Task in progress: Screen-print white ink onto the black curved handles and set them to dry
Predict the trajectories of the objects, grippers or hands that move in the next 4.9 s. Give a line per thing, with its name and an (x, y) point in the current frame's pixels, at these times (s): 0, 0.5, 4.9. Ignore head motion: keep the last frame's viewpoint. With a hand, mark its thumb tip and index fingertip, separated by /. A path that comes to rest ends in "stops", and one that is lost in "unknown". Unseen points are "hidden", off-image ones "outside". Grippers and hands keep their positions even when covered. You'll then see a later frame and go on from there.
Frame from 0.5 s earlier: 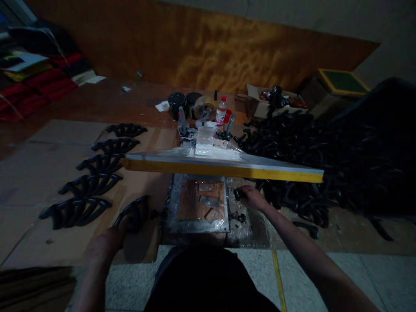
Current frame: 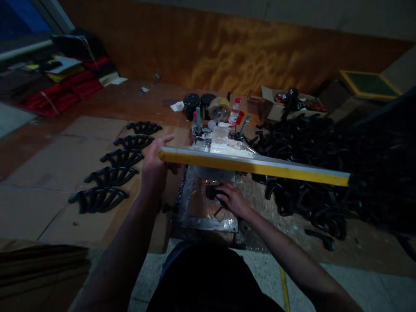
aluminium screen-printing frame: (234, 159) (226, 195) (225, 146)
bunch of black curved handles: (146, 207) (146, 207) (131, 208)
left hand: (165, 142)/(175, 144) (183, 180)/(189, 182) (149, 213)/(143, 207)
right hand: (219, 195)/(215, 188) (242, 183)/(241, 178) (153, 205)/(150, 198)

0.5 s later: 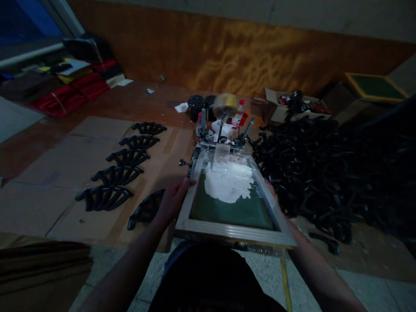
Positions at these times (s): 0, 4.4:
aluminium screen-printing frame: (229, 196) (230, 147)
bunch of black curved handles: (147, 209) (136, 206)
left hand: (189, 179)/(194, 181) (154, 212)/(147, 205)
right hand: (246, 184)/(245, 179) (158, 204)/(154, 197)

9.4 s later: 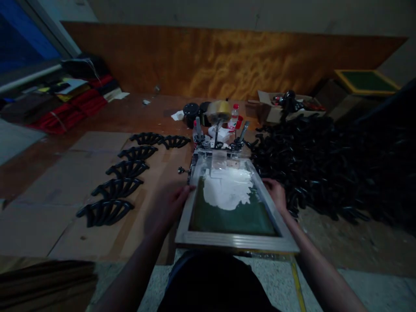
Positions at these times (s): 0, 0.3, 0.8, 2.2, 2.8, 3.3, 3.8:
aluminium screen-printing frame: (229, 201) (224, 201) (224, 202) (229, 164) (234, 163) (225, 201) (225, 202)
small squeegee: (219, 161) (218, 172) (222, 198) (219, 144) (219, 144) (219, 144) (223, 209)
left hand: (189, 187)/(194, 186) (197, 203)/(193, 194) (197, 203)/(195, 196) unknown
right hand: (262, 177)/(256, 174) (225, 176)/(224, 164) (225, 205)/(221, 205) (248, 194)/(243, 191) (222, 202)/(216, 198) (251, 175)/(250, 167) (226, 207)/(222, 208)

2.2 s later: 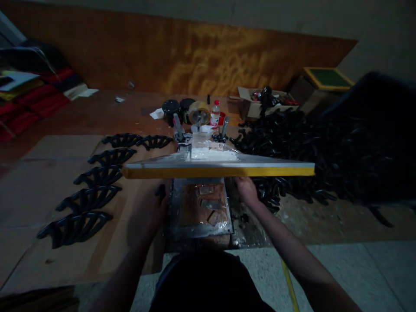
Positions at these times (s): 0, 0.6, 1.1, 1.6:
aluminium screen-printing frame: (213, 161) (218, 159) (213, 198) (212, 199)
small squeegee: (201, 142) (201, 142) (201, 142) (208, 207)
right hand: (233, 188)/(228, 186) (209, 200)/(202, 197) (234, 170)/(233, 162) (212, 204)/(209, 206)

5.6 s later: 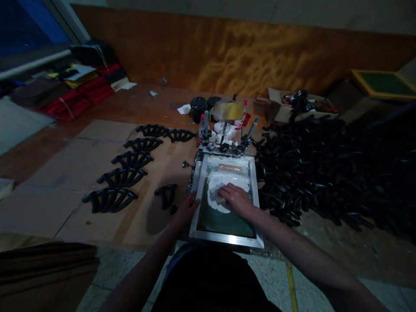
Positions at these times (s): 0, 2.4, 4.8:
aluminium screen-printing frame: (227, 198) (231, 199) (237, 164)
small squeegee: (222, 197) (233, 140) (233, 140)
left hand: (199, 200)/(197, 192) (193, 185)/(199, 184) unknown
right hand: (226, 200)/(221, 199) (226, 198)/(225, 187) (252, 190)/(248, 192)

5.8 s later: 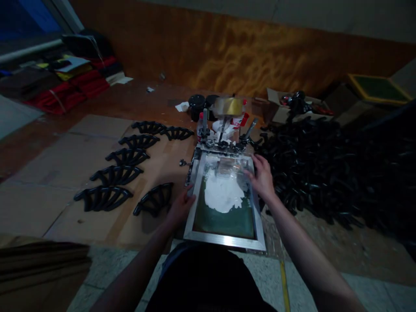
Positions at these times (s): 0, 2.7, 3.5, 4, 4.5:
aluminium screen-printing frame: (225, 197) (238, 159) (231, 193) (224, 198) (224, 199)
small squeegee: (226, 168) (226, 168) (226, 168) (219, 173) (217, 179)
right hand: (249, 169)/(251, 158) (267, 200)/(255, 194) unknown

